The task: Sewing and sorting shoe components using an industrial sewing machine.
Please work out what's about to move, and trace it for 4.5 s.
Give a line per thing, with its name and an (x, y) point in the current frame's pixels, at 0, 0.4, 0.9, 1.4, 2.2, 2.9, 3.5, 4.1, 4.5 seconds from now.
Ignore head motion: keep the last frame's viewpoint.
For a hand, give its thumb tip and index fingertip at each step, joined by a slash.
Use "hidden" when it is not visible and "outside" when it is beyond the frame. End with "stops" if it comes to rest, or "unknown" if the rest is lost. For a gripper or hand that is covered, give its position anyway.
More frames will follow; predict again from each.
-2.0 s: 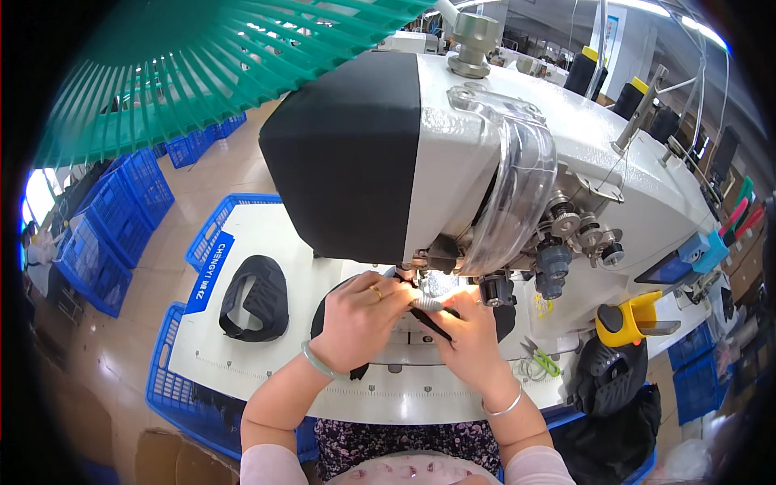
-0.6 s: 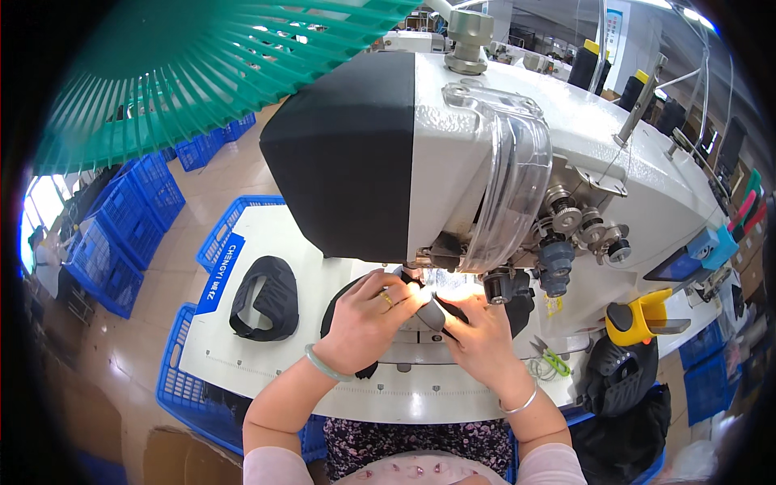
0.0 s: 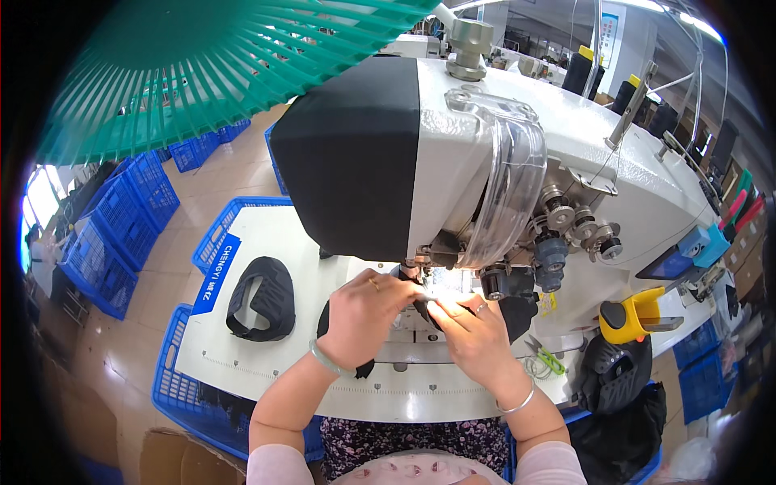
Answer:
black shoe upper: (451, 308) (452, 305) (467, 300) (465, 309) (471, 318) (471, 316) (464, 316) (450, 317) (451, 313)
right hand: (449, 325)/(439, 314) (450, 327)/(438, 309) (438, 335)/(433, 315) (430, 335)/(434, 313) (437, 323)/(440, 289) (435, 322)/(442, 297) (439, 314)/(447, 282) (444, 307)/(446, 275) (449, 284)/(453, 283)

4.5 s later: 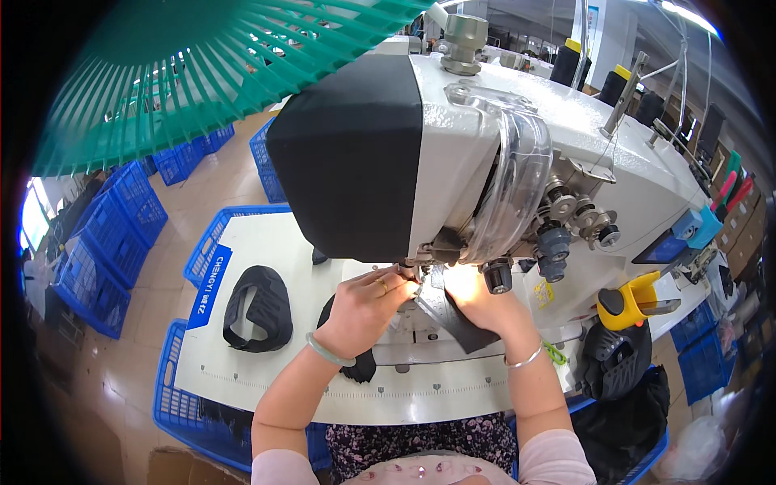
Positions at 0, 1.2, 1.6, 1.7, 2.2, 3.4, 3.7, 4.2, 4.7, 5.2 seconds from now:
black shoe upper: (451, 310) (433, 278) (430, 271) (428, 270) (280, 213) (415, 397) (412, 396) (399, 379) (251, 302) (250, 292)
left hand: (402, 297)/(412, 290) (412, 313)/(423, 289) (397, 289)/(403, 271) (385, 258)/(385, 239) (270, 207)/(263, 195) (404, 337)/(418, 343) (393, 342)/(412, 342) (362, 397)/(361, 350) (264, 344)/(247, 309) (288, 322)/(276, 306)
right hand: (446, 282)/(451, 281) (455, 296)/(440, 267) (456, 297)/(440, 271) (457, 290)/(444, 267) (460, 301)/(449, 283) (431, 320)/(429, 348) (430, 323)/(432, 348) (438, 317)/(426, 312) (428, 374)/(417, 363) (413, 396)/(404, 392)

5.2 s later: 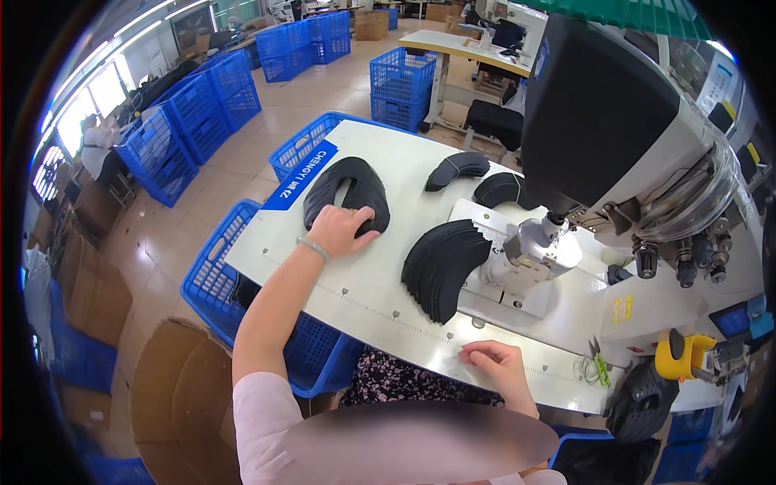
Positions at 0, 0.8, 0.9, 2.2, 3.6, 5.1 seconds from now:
red-edged snack packet: hidden hidden hidden hidden (403, 411) (508, 415)
left hand: (377, 236)/(371, 216) (348, 440)/(351, 430) (352, 441)/(354, 431) (387, 448)/(389, 447) (397, 423)/(407, 403) (489, 418)/(511, 410)
right hand: (471, 355)/(464, 348) (448, 381)/(453, 341) (451, 380)/(455, 341) (472, 369)/(470, 338) (452, 406)/(448, 390) (529, 411)/(535, 380)

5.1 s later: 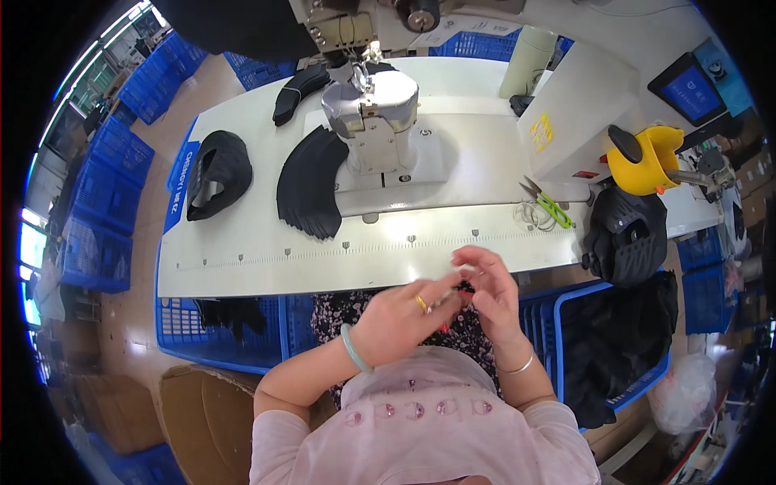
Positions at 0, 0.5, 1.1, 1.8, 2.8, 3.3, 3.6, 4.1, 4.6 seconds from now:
red-edged snack packet: (453, 308) (437, 221) (434, 220) (440, 215) (446, 281) (456, 298) (462, 305) (467, 314) (459, 310)
green thread snips: (549, 205) (549, 205) (549, 205) (549, 205) (546, 241) (502, 311) (500, 322) (498, 327) (494, 321)
left hand: (436, 319)/(455, 301) (445, 280)/(481, 244) (499, 320)/(554, 293) (446, 276)/(449, 219) (444, 274)/(455, 260) (461, 305)/(469, 292) (470, 323)/(477, 308) (475, 335)/(481, 323) (470, 328)/(475, 316)
right hand: (471, 294)/(465, 254) (461, 260)/(454, 241) (481, 297)/(468, 288) (497, 252)/(492, 254) (543, 248)/(537, 246) (495, 317)/(495, 320) (490, 326)/(495, 329) (483, 329)/(488, 332) (472, 324)/(484, 322)

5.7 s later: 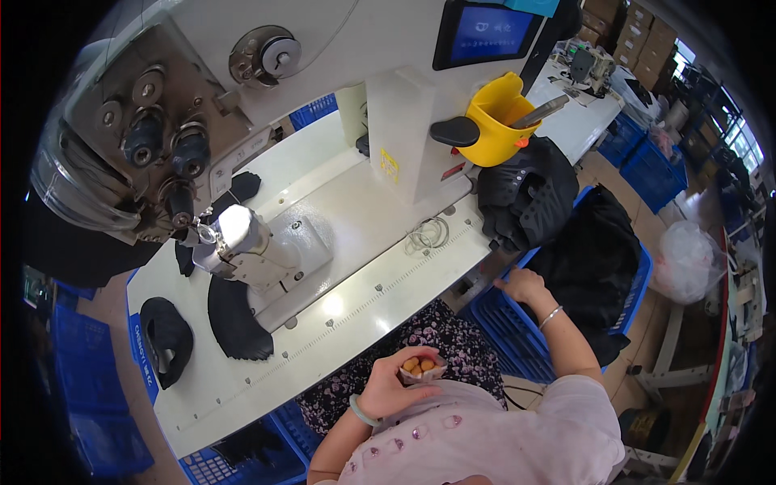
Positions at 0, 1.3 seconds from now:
left hand: (436, 386)/(436, 355) outside
right hand: (492, 283)/(513, 271) (454, 299)/(462, 290)

